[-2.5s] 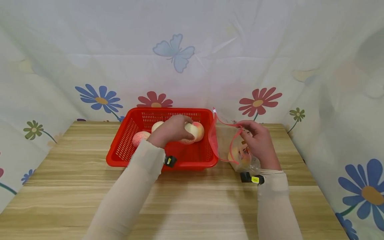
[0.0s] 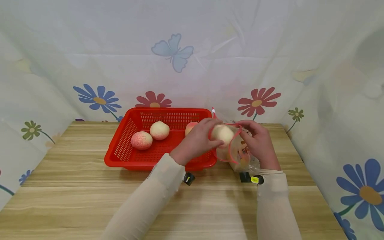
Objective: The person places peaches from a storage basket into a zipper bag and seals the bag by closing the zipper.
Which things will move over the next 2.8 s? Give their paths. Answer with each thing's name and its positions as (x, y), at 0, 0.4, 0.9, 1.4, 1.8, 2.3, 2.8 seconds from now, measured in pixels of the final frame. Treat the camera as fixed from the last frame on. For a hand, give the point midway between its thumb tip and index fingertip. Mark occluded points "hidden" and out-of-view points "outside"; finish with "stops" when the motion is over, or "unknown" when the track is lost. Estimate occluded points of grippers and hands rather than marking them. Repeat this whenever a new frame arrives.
clear zipper bag with red seal: (236, 145) (235, 145) (234, 145) (235, 145) (236, 147) (235, 142) (251, 137)
cream peach with pink speckles: (223, 136) (225, 142) (225, 142) (225, 142) (225, 142) (225, 142) (234, 133)
left hand: (219, 133) (214, 128) (213, 121) (212, 121) (211, 121) (210, 119) (223, 98)
right hand: (233, 126) (233, 126) (233, 126) (232, 127) (235, 137) (231, 161) (271, 133)

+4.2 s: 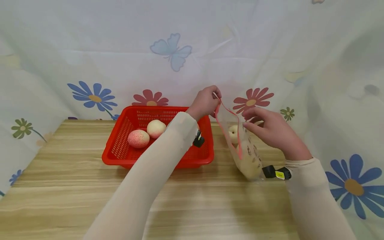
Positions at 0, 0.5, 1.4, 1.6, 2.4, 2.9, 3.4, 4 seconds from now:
clear zipper bag with red seal: (242, 143) (234, 143) (233, 143) (236, 140) (235, 143) (233, 142) (230, 143) (230, 142)
left hand: (216, 100) (212, 101) (200, 120) (202, 121) (199, 128) (198, 129) (191, 127) (173, 125)
right hand: (237, 122) (225, 124) (245, 118) (250, 111) (240, 119) (234, 122) (231, 123) (231, 123)

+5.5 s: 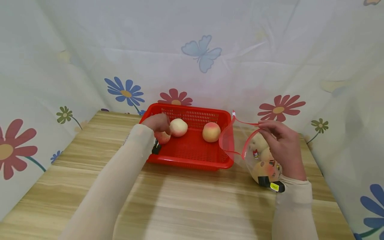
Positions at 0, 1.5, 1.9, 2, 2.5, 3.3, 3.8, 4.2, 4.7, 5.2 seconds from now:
mostly pink peach: (162, 135) (164, 135) (167, 133) (168, 133) (174, 131) (186, 130) (194, 128) (199, 127) (207, 128) (215, 130)
left hand: (169, 131) (170, 133) (174, 132) (174, 132) (179, 132) (188, 129) (196, 128) (200, 127) (206, 128) (214, 130)

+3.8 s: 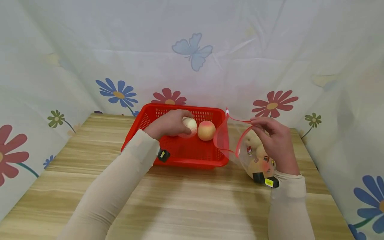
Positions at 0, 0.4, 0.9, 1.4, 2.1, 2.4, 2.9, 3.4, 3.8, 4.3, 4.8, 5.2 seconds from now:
mostly pink peach: (187, 127) (192, 127) (200, 127) (208, 129) (219, 131) (222, 133) (224, 137) (228, 136) (246, 151) stops
left hand: (190, 127) (194, 126) (200, 127) (207, 128) (216, 131) (219, 133) (223, 135) (227, 134) (225, 132) (218, 130) (212, 127) (208, 122)

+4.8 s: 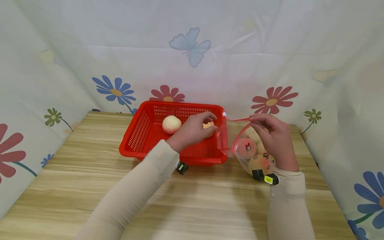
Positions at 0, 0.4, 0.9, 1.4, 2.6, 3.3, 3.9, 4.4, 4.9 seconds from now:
left hand: (212, 124) (208, 119) (201, 114) (194, 112) (182, 109) (176, 113) (175, 117) (176, 121) (174, 122)

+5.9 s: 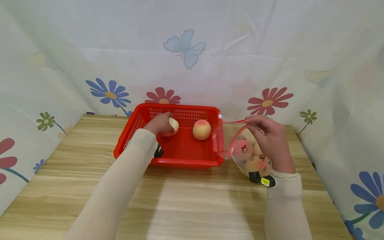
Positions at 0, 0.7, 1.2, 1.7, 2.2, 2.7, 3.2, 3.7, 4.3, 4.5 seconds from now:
pale cream peach: (170, 126) (179, 123) (188, 123) (192, 125) (199, 127) (204, 129) (212, 132) (217, 136) (222, 139) (230, 141)
left hand: (172, 125) (180, 122) (188, 123) (191, 125) (196, 127) (202, 129) (210, 131) (217, 136) (221, 137) (222, 137)

